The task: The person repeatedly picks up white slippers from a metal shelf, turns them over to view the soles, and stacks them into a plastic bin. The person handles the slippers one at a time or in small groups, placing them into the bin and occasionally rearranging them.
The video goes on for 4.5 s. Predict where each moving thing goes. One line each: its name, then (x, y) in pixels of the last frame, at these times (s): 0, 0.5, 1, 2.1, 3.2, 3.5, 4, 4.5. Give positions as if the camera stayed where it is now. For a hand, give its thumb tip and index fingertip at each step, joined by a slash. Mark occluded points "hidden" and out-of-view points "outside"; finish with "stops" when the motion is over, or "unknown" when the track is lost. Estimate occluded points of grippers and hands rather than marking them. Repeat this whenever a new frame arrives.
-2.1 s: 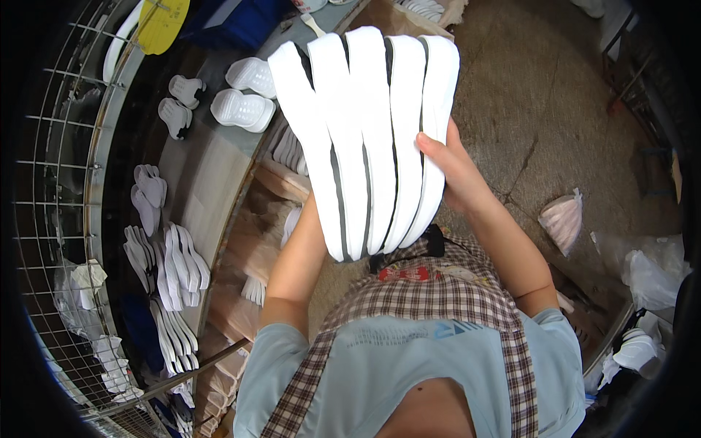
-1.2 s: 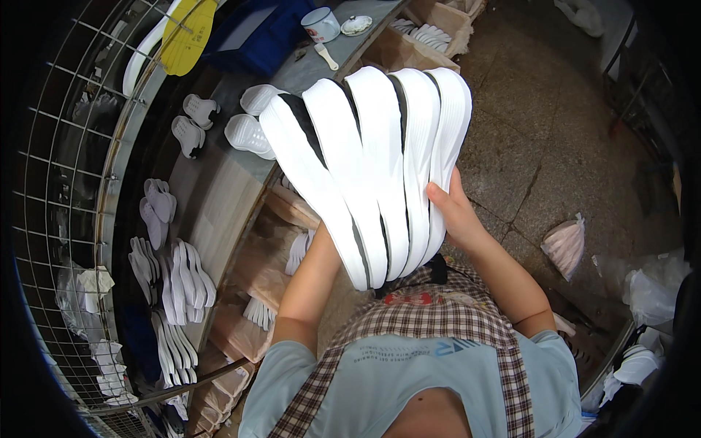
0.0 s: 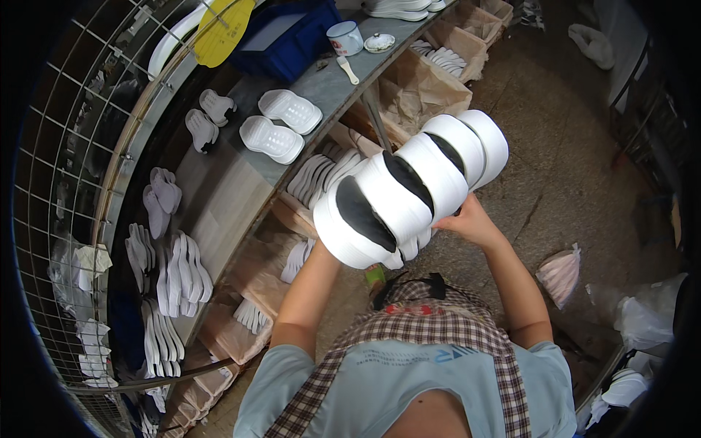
stack of five white soles with black tread: (410, 191) (419, 194) (415, 202) (406, 197) (383, 212) (386, 204) (390, 208) (382, 207)
left hand: (355, 183)/(382, 180) (366, 187)/(392, 187) (366, 203)/(392, 201) (345, 192)/(375, 185) (351, 217)/(372, 198) (349, 214)/(379, 194) (341, 212)/(379, 188) (341, 198)/(381, 180)
right hand: (429, 225)/(438, 173) (431, 220)/(437, 176) (437, 206)/(446, 161) (465, 216)/(451, 170) (427, 240)/(423, 193) (456, 188)/(432, 170) (461, 199)/(434, 188) (466, 204)/(440, 190)

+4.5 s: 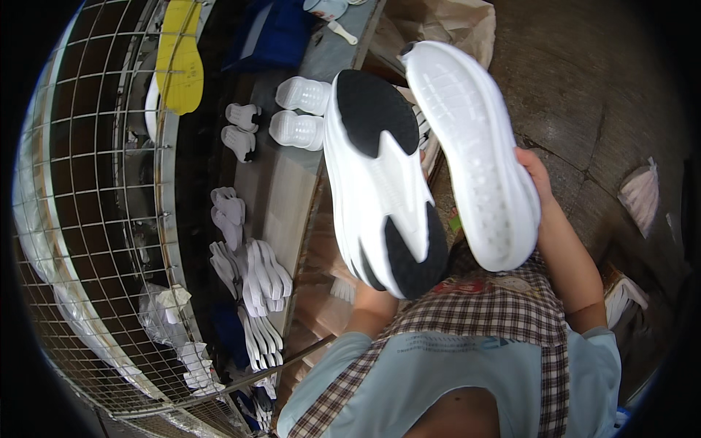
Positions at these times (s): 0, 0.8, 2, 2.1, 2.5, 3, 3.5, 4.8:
stack of five white soles with black tread: (411, 177) (376, 182) (376, 174) (389, 170) (452, 162) (447, 162) (441, 167) (473, 251)
left hand: (361, 182)/(406, 144) (347, 165)/(409, 137) (362, 155)/(407, 137) (384, 155)/(409, 135) (428, 177)/(422, 145) (425, 183)/(422, 146) (426, 201)/(427, 165) (421, 245)/(432, 231)
right hand: (508, 150)/(476, 137) (521, 156)/(492, 150) (522, 159)/(491, 156) (517, 158)/(489, 152) (491, 197)/(490, 131) (482, 205)/(486, 131) (477, 214)/(480, 136) (478, 205)/(476, 217)

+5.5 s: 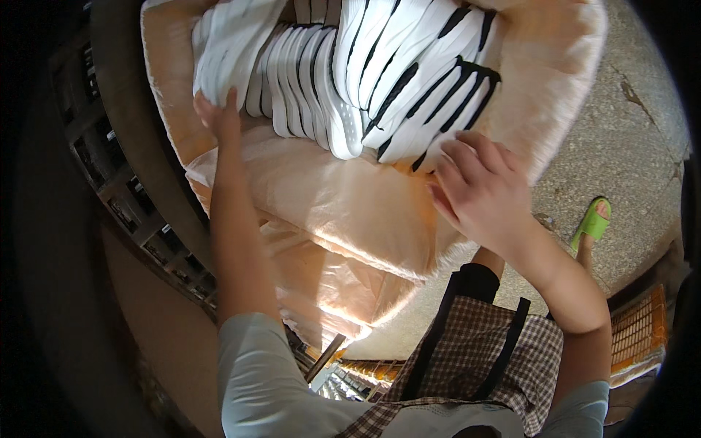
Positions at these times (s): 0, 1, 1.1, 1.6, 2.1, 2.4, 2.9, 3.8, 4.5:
white sole with black tread: (81, 207) (81, 207) (81, 207) (112, 175) (74, 341) hidden outside outside outside
white sole with black tread: (95, 196) (95, 196) (95, 196) (117, 168) (68, 337) hidden outside outside outside
left hand: (240, 91)/(205, 88) outside outside (114, 191)/(125, 176) (128, 352)/(118, 346) outside outside outside outside
right hand: (445, 183)/(445, 165) (500, 342)/(501, 333) (503, 359)/(504, 349) (545, 356)/(550, 345) outside unknown

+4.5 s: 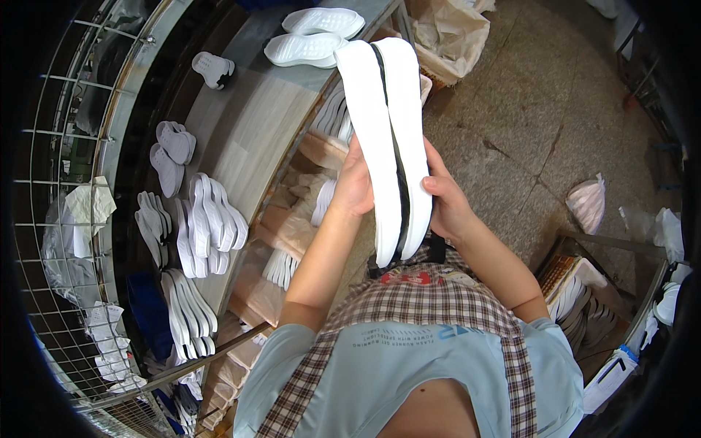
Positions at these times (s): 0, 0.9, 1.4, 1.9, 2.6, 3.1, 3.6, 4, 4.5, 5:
white sole with black tread: (372, 148) (390, 148) (378, 145) (371, 140) (370, 150) (329, 154) (345, 150) (335, 147) (323, 144) (312, 141)
white sole with black tread: (409, 145) (430, 113) (415, 142) (408, 131) (400, 137) (455, 107) (406, 121) (354, 156) (353, 148) (367, 76)
left hand: (377, 147)/(380, 123) (388, 164)/(382, 128) (383, 141)/(391, 130) (375, 148)/(370, 123) (386, 158)/(353, 123) (328, 142)/(351, 138) (353, 142)/(377, 127) (358, 146)/(382, 134) (350, 136)/(380, 121) (309, 140)/(334, 114)
right hand: (425, 178)/(405, 132) (417, 209)/(417, 147) (441, 153)/(419, 143) (430, 193)/(418, 154) (422, 212)/(418, 165) (503, 132)/(454, 118) (448, 172)/(417, 135) (435, 161)/(383, 136) (456, 152)/(423, 124) (420, 118)/(409, 99)

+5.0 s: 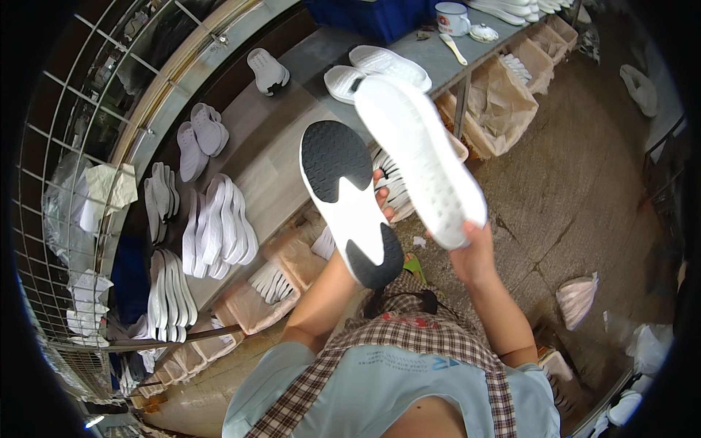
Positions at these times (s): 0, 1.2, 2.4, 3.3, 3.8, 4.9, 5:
white sole with black tread: (350, 204) (396, 125) (436, 185) (439, 208) (452, 180) (394, 51) (394, 51)
white sole with black tread: (422, 159) (401, 58) stops
small white brush: (452, 48) (443, 40) (481, 147) (478, 191) (442, 34) (450, 50) (450, 50)
left hand: (346, 196)/(377, 178) (375, 135)/(383, 108) (422, 185)/(441, 159) (421, 211)/(455, 177) (433, 176)/(448, 142) (345, 71)/(332, 78) (336, 72)/(323, 79)
right hand: (457, 219)/(450, 190) (458, 51)/(459, 49) (491, 140)/(476, 136) (484, 167)/(471, 163) (470, 55)/(454, 56) (486, 110)/(480, 107) (486, 117)/(481, 114)

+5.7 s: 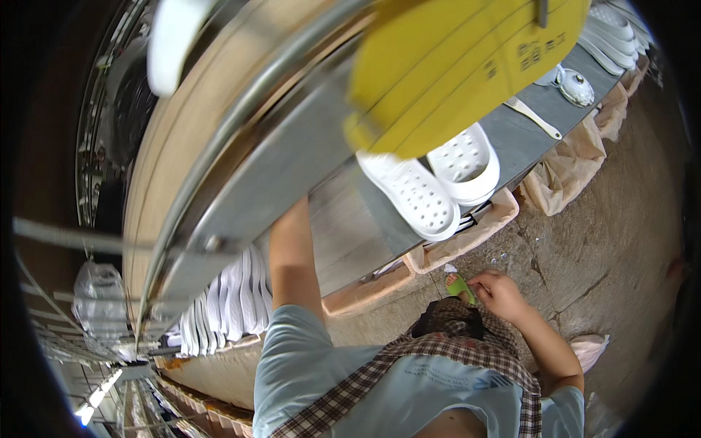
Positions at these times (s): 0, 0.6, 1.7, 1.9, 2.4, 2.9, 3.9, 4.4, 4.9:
pair of white soles with black tread: hidden (384, 436) (356, 436) outside outside outside outside outside outside
left hand: (288, 129)/(290, 123) (411, 400)/(397, 342) (370, 372)/(378, 358) (359, 389)/(359, 365) (364, 397)/(375, 382) (369, 400)/(367, 381) (375, 399)/(374, 371) (369, 374)/(390, 379) (365, 370)/(387, 370)
right hand: (478, 289)/(474, 282) (471, 348)/(428, 327) (406, 379)/(381, 369) (393, 410)/(381, 379) outside/(395, 397) (393, 436)/(396, 405) (407, 426)/(405, 399) (381, 437)/(375, 425) outside/(380, 430)

